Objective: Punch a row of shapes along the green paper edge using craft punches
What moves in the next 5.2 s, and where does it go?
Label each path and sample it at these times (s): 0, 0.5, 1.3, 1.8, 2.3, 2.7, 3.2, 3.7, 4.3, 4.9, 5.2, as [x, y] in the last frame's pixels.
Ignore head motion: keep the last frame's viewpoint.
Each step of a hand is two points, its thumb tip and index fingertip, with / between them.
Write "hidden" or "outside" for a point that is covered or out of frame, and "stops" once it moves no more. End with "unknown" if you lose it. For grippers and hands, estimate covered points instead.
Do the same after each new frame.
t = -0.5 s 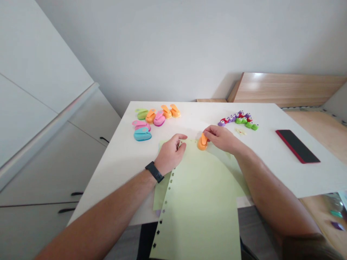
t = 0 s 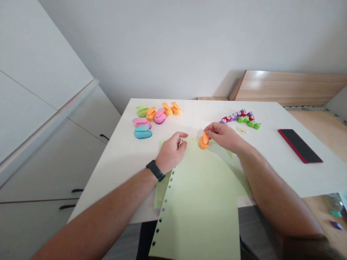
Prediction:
orange lever craft punch: [204, 142] [204, 142] [203, 142] [202, 142] [202, 142] [202, 142] [202, 142] [202, 143] [211, 131] [214, 124] [219, 119]
left hand: [186, 142]/[187, 137] [186, 142]/[187, 137] [186, 143]/[188, 137] [186, 143]/[188, 138] [186, 143]/[188, 138] [186, 143]/[188, 137] [186, 143]/[188, 138] [186, 143]/[188, 137] [186, 143]/[187, 136] [191, 146]/[189, 144] [193, 149]/[190, 149]
right hand: [207, 133]/[206, 134] [205, 133]/[204, 133] [205, 134]/[204, 134] [204, 134]/[206, 135] [204, 134]/[207, 136] [204, 134]/[207, 137] [203, 134]/[208, 137] [203, 135]/[204, 133] [213, 129]/[213, 125] [218, 123]/[219, 118] [223, 121]/[224, 117]

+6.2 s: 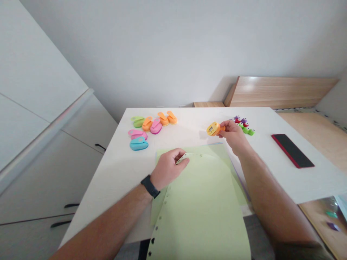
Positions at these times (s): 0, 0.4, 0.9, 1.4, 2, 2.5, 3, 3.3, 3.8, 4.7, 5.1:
light green punched paper sheet: [202, 204] [200, 204] [199, 205] [199, 205] [197, 204] [196, 204] [197, 204] [197, 206] [196, 208] [191, 207] [192, 207]
orange lever craft punch: [215, 129] [212, 132] [212, 128] [216, 127] [249, 138] [252, 138] stops
orange lever craft punch: [172, 118] [172, 118] [172, 118] [172, 118] [172, 118] [172, 118] [172, 118] [172, 118] [172, 118] [172, 118] [191, 124]
left hand: [188, 160]/[187, 159] [188, 160]/[187, 160] [188, 160]/[187, 160] [187, 160]/[185, 160] [187, 159]/[184, 159] [187, 159]/[185, 159] [187, 159]/[186, 159] [187, 159]/[186, 159] [186, 160]/[186, 159] [185, 159]/[183, 160] [183, 155]/[182, 155]
right hand: [219, 132]/[221, 127] [216, 131]/[217, 128] [216, 129]/[215, 125] [221, 125]/[220, 120] [250, 130]/[254, 129] [254, 132]/[252, 130] [231, 127]/[232, 123] [218, 132]/[216, 127] [217, 124]/[217, 119] [172, 117]/[175, 117] [196, 126]/[195, 122]

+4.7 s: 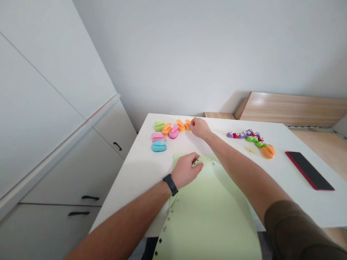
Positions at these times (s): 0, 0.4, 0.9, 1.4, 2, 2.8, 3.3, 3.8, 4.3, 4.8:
orange lever craft punch: [189, 126] [208, 133] [221, 151] [223, 152] [222, 152] [220, 152] [219, 156] stops
left hand: [202, 164]/[200, 165] [200, 160]/[198, 160] [200, 158]/[199, 155] [201, 159]/[200, 155] [201, 159]/[200, 156] [202, 159]/[200, 155] [201, 159]/[199, 155] stops
right hand: [189, 125]/[192, 125] [213, 135]/[212, 131] [227, 151]/[222, 149] [228, 151]/[223, 149] [228, 151]/[222, 148] [222, 152]/[225, 155] [218, 156]/[223, 160] [219, 151]/[217, 147] [219, 152]/[216, 148] [221, 151]/[219, 148]

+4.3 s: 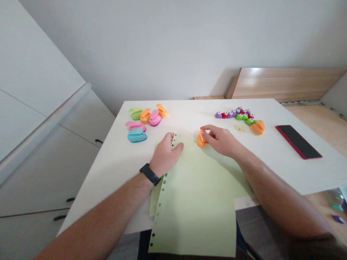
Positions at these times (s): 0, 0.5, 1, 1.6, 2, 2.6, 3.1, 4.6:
right hand: [204, 134]/[201, 130] [206, 133]/[205, 130] [206, 132]/[205, 133] [205, 132]/[203, 132] [205, 132]/[204, 133] [204, 132]/[204, 134] [205, 132]/[204, 134] [204, 132]/[206, 136]

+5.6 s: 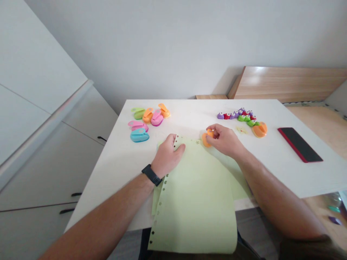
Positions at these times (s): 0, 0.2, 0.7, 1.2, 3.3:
orange lever craft punch: [208, 139] [212, 135] [218, 124] [227, 115] [225, 121]
right hand: [208, 137]/[207, 132] [213, 133]/[213, 128] [223, 124]/[223, 118] [232, 119]/[234, 115] [231, 118]/[230, 122]

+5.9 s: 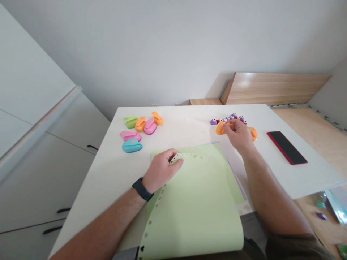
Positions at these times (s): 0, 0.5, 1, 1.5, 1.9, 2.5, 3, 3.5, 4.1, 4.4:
orange lever craft punch: [221, 129] [222, 133] [237, 139] [242, 145] [244, 141] [246, 139] [248, 137] stops
right hand: [224, 125]/[227, 125] [224, 128]/[226, 129] [239, 132]/[241, 135] [243, 136]/[249, 141] [247, 135]/[251, 140] [231, 128]/[231, 127] [205, 154]/[196, 155] [225, 137]/[222, 137] [221, 136]/[217, 133] [227, 135]/[224, 132]

